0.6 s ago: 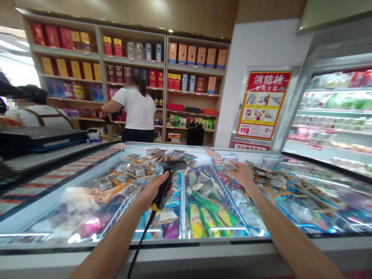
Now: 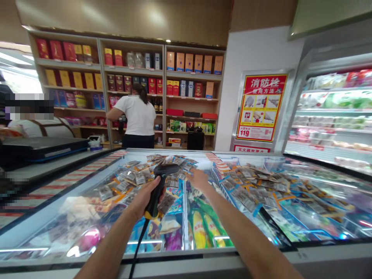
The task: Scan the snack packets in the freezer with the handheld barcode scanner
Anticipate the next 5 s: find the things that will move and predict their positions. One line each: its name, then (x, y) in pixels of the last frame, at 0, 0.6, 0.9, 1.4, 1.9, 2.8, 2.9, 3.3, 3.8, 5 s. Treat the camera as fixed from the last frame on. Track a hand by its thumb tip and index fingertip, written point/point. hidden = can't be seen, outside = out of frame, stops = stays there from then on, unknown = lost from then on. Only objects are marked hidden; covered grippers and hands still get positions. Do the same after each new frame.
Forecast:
black and yellow barcode scanner: (160, 182) (164, 184) (168, 185) (176, 185) (165, 181) (170, 184) (172, 184) (175, 184) (176, 180) (168, 175)
clear snack packet with label: (186, 174) (186, 178) (196, 177) (203, 174) (234, 170) hidden hidden hidden hidden hidden
clear snack packet with label: hidden hidden hidden hidden hidden (202, 176) (203, 178) (203, 171) (231, 165) hidden
left hand: (162, 177)/(164, 190) (165, 178)/(168, 188) (170, 179)/(172, 191) (177, 181)/(179, 193) (168, 176)/(169, 188) (173, 178)/(174, 190) (175, 179)/(176, 191) (178, 181)/(180, 194) (178, 176)/(179, 188) (170, 171)/(172, 180)
right hand: (188, 174)/(191, 173) (187, 185)/(190, 182) (201, 181)/(199, 173) (209, 177)/(207, 170) (234, 172)/(234, 167) (208, 173)/(206, 174) (209, 173)/(208, 175) (213, 171)/(211, 169) (242, 167)/(241, 165) unknown

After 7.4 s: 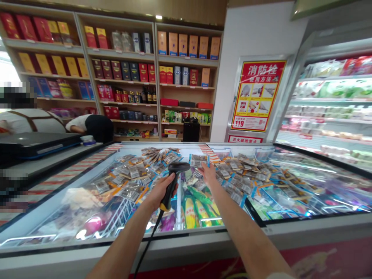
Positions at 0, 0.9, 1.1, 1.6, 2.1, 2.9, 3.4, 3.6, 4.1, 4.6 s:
black and yellow barcode scanner: (173, 179) (170, 174) (167, 174) (156, 175) (146, 180) (163, 179) (152, 177) (141, 177) (150, 178) (160, 177)
blue-edged snack packet: (199, 162) (205, 159) (211, 159) (230, 161) hidden hidden hidden hidden hidden hidden
blue-edged snack packet: hidden hidden hidden hidden (169, 178) (195, 166) (220, 159) hidden hidden hidden
clear snack packet with label: hidden hidden hidden hidden (155, 194) (155, 194) (155, 194) (155, 194) (174, 173) (186, 166)
left hand: (176, 174)/(176, 182) (173, 170)/(174, 179) (170, 169)/(171, 177) (159, 170)/(160, 179) (148, 175)/(150, 186) (166, 174)/(167, 185) (152, 172)/(155, 182) (142, 172)/(146, 181) (151, 173)/(154, 184) (162, 173)/(163, 185)

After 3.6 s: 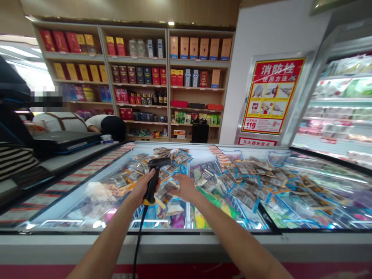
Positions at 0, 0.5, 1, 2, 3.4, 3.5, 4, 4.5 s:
black and yellow barcode scanner: (155, 174) (163, 176) (173, 175) (174, 165) (180, 164) (180, 164) (181, 167) (177, 161)
clear snack packet with label: (167, 191) (185, 172) (197, 166) (240, 159) hidden hidden hidden hidden
left hand: (157, 170)/(159, 178) (164, 171)/(166, 181) (174, 171)/(175, 183) (177, 162)/(178, 171) (181, 161)/(182, 169) (182, 162)/(182, 169) (180, 164)/(182, 172) (178, 159)/(180, 167)
right hand: (171, 191)/(174, 177) (186, 176)/(188, 171) (199, 171)/(202, 166) (242, 163)/(247, 159) (206, 161)/(205, 161) stops

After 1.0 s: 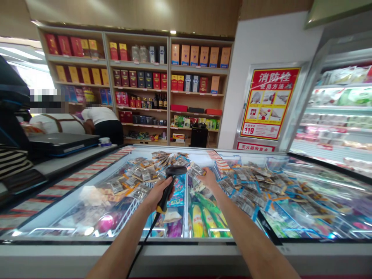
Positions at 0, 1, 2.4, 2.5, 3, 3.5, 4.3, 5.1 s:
black and yellow barcode scanner: (171, 181) (173, 171) (178, 170) (178, 170) (179, 173) (176, 166) (168, 167) (177, 171)
clear snack packet with label: (196, 171) (239, 165) hidden hidden hidden hidden hidden hidden
clear snack packet with label: hidden hidden hidden hidden hidden hidden (185, 162) (197, 169)
left hand: (173, 177)/(173, 189) (175, 168)/(176, 177) (180, 166)/(181, 174) (180, 167)/(181, 174) (179, 169)/(180, 177) (177, 164)/(179, 172) (169, 164)/(173, 172) (178, 170)/(180, 178)
right hand: (198, 177)/(200, 171) (241, 168)/(245, 165) (205, 167)/(204, 167) stops

